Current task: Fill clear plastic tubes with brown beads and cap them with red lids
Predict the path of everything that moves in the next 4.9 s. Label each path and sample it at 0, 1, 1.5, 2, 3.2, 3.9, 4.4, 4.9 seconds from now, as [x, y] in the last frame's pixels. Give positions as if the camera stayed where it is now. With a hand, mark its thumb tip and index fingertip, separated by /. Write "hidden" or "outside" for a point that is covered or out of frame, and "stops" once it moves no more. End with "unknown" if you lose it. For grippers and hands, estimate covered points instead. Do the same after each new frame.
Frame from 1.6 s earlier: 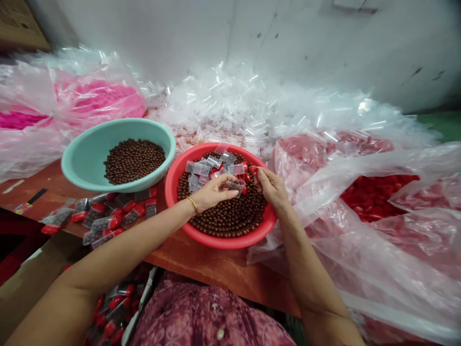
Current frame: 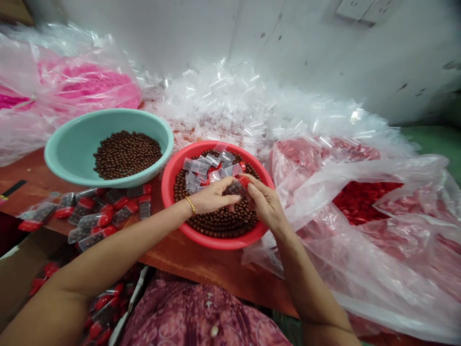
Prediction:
clear plastic tube of brown beads: [235, 188] [234, 200] [237, 197] hidden hidden hidden hidden hidden
red lid: [244, 181] [243, 198] [247, 195] hidden hidden hidden hidden hidden
clear plastic tube of brown beads: hidden hidden hidden hidden [239, 198] [230, 188] [228, 187] [227, 185]
red lid: hidden hidden hidden [237, 176] [252, 167] [240, 176] [236, 179] [234, 178]
left hand: [245, 201]/[242, 193] [236, 211]/[234, 207] [238, 207]/[235, 203] unknown
right hand: [248, 185]/[236, 175] [258, 159]/[229, 159] [259, 160]/[231, 164] [239, 188]/[237, 184] [253, 177]/[251, 168] [245, 179]/[238, 172] [242, 186]/[234, 174] [245, 190]/[233, 176]

